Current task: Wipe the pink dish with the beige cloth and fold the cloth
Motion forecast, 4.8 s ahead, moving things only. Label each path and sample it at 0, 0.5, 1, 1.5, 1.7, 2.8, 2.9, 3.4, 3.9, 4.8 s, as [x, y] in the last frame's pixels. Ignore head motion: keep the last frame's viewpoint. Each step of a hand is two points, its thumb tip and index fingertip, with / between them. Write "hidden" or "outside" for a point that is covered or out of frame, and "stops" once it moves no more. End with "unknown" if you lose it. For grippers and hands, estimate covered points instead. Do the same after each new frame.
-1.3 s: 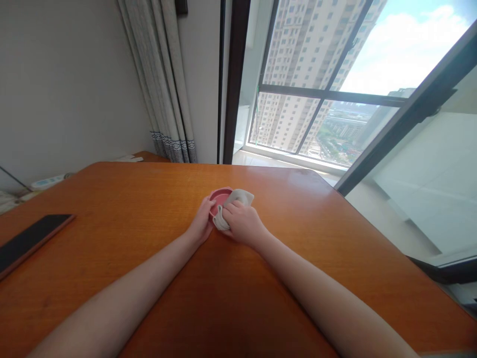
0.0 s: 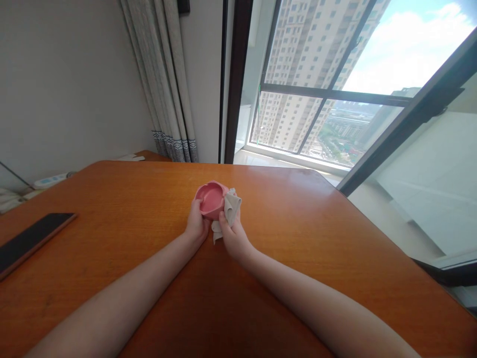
pink dish: [212, 200] [229, 208] [230, 202] [225, 202] [229, 202] [226, 204] [225, 203] [222, 202] [225, 205] [227, 203]
beige cloth: [230, 210] [249, 198] [250, 194] [244, 200] [249, 195] [246, 197] [245, 198] [242, 201] [243, 200] [246, 199]
left hand: [206, 198]/[211, 195] [222, 200]/[222, 194] [221, 199]/[222, 196] [219, 198]/[218, 191] [224, 200]/[223, 194] [220, 197]/[221, 194] [217, 196]/[220, 193] [211, 194]/[216, 191] [219, 198]/[221, 195] [220, 198]/[219, 192]
right hand: [220, 211]/[227, 193] [243, 193]/[235, 189] [243, 194]/[238, 184] [238, 198]/[239, 186] [243, 195]/[240, 187] [239, 198]/[237, 185] [239, 198]/[236, 186] [235, 202]/[237, 187] unknown

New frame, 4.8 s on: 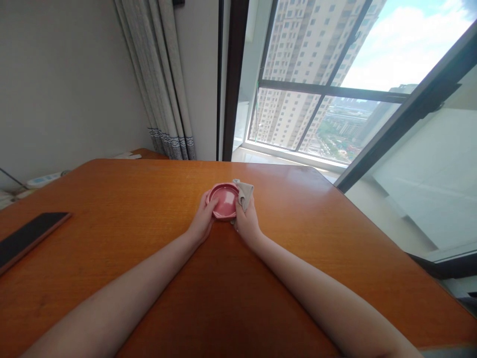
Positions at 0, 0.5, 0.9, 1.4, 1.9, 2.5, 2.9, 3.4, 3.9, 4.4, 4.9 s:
pink dish: [224, 201] [217, 201] [219, 199] [216, 198] [217, 200] [214, 197] [217, 202] [219, 204] [219, 200] [217, 203] [221, 204]
beige cloth: [244, 197] [236, 209] [234, 215] [230, 217] [231, 217] [228, 216] [232, 217] [235, 216] [233, 217] [234, 217] [238, 215]
left hand: [217, 196]/[216, 190] [206, 193]/[210, 189] [210, 197]/[208, 191] [204, 195]/[205, 194] [204, 195]/[206, 191] [202, 193]/[204, 189] [204, 194]/[205, 191] [208, 198]/[209, 193] stops
right hand: [235, 199]/[238, 182] [235, 192]/[229, 189] [236, 193]/[230, 192] [234, 195]/[228, 194] [234, 195]/[228, 194] [230, 196]/[225, 194] [235, 194]/[228, 194] stops

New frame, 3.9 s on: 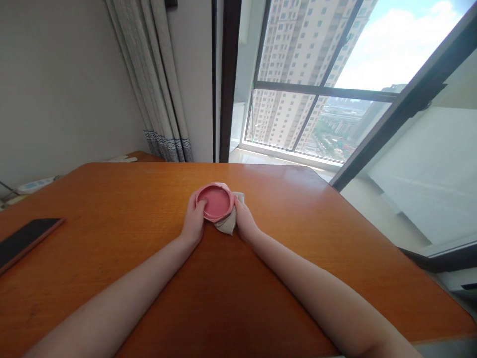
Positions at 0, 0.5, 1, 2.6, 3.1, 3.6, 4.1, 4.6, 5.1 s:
pink dish: [215, 202] [213, 204] [216, 206] [275, 193] [284, 196] [292, 198] stops
beige cloth: [230, 218] [230, 218] [234, 216] [222, 215] [221, 216] [221, 216] [227, 214] [231, 215] [221, 212]
left hand: [205, 199]/[205, 192] [201, 197]/[204, 191] [204, 196]/[206, 194] [224, 214]/[227, 214] [225, 218]/[229, 217] [231, 224]/[233, 218] [231, 234]/[242, 224] [230, 223]/[234, 222] [193, 196]/[192, 194]
right hand: [234, 194]/[226, 196] [231, 194]/[224, 196] [235, 193]/[227, 197] [286, 188]/[281, 186] unknown

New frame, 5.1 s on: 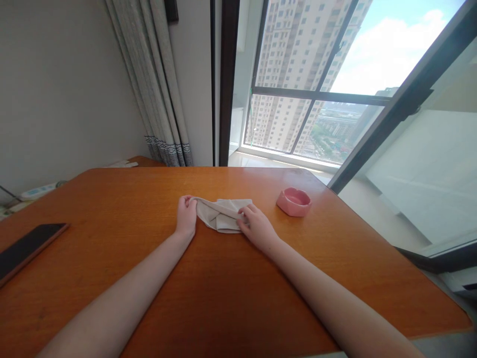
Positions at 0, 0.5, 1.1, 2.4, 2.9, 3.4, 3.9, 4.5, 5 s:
beige cloth: [223, 215] [235, 222] [216, 213] [212, 218] [217, 217] [220, 220] [220, 218] [221, 220] [214, 218]
left hand: [196, 200]/[194, 198] [230, 216]/[229, 219] [182, 202]/[181, 200] [184, 219]/[190, 213] [187, 212]/[185, 225] [188, 216]/[188, 210] [189, 215]/[190, 209] [196, 216]/[199, 206] [192, 213]/[187, 215]
right hand: [239, 220]/[238, 216] [246, 205]/[242, 213] [242, 221]/[240, 211] [242, 231]/[232, 227] [243, 214]/[249, 227] [255, 214]/[253, 209] [260, 208]/[253, 206] [247, 215]/[246, 201] [236, 230]/[237, 228]

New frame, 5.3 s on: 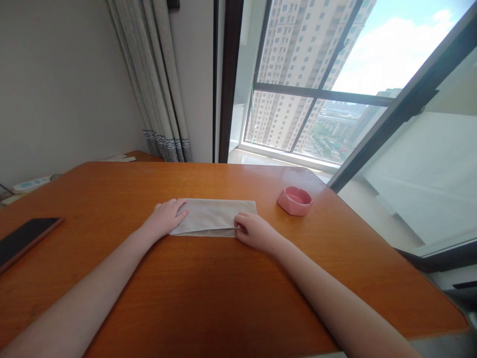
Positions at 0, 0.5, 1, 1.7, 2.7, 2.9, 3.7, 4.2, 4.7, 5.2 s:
left hand: [188, 210]/[186, 202] [190, 210]/[189, 203] [200, 227]/[205, 209] [184, 207]/[176, 211] [176, 211]/[171, 207] [178, 205]/[175, 196] [195, 223]/[200, 223] [198, 217]/[203, 215] [202, 224]/[206, 226] [199, 209]/[202, 199]
right hand: [240, 230]/[237, 232] [244, 235]/[238, 236] [237, 218]/[235, 209] [237, 222]/[243, 207] [240, 221]/[238, 211] stops

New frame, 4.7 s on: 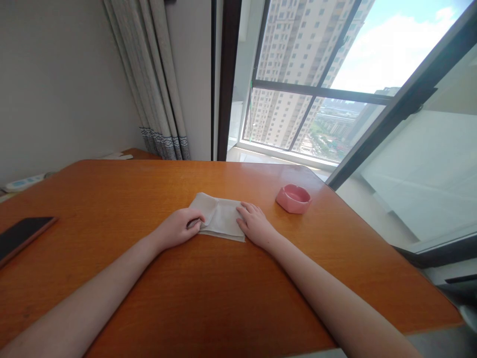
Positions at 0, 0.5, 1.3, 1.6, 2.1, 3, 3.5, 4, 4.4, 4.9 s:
pink dish: [294, 199] [294, 199] [294, 199] [294, 199] [294, 199] [294, 199] [294, 199] [294, 199] [294, 198] [230, 204]
beige cloth: [217, 216] [214, 217] [224, 222] [224, 224] [226, 224] [320, 246] [325, 247] stops
left hand: [200, 223]/[204, 224] [197, 207]/[200, 197] [235, 206]/[232, 205] [230, 211]/[224, 209] [225, 225]/[227, 206] [218, 217]/[220, 206] [222, 227]/[221, 229] [222, 225]/[227, 225] [222, 225]/[226, 225] [229, 226]/[229, 221]
right hand: [239, 219]/[236, 209] [238, 220]/[236, 209] [236, 225]/[230, 212] [241, 214]/[234, 207] [227, 235]/[224, 212] [342, 258]/[325, 242] [223, 221]/[211, 214] [261, 201]/[263, 184] [284, 201]/[288, 204] [226, 227]/[229, 226]

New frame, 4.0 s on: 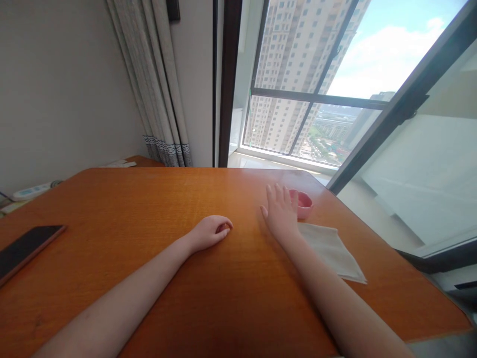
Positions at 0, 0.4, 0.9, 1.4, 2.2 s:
pink dish: [298, 204] [296, 203] [235, 211] [149, 195] [152, 198]
beige cloth: [329, 251] [329, 251] [329, 251] [329, 251] [314, 251]
left hand: [228, 231]/[232, 231] [228, 231]/[231, 231] [234, 232]/[234, 228] [162, 207]/[153, 203] [165, 204]/[159, 194]
right hand: [265, 207]/[266, 190] [287, 206]/[291, 210] [232, 233]/[234, 232] [260, 212]/[256, 208] [301, 232]/[297, 230]

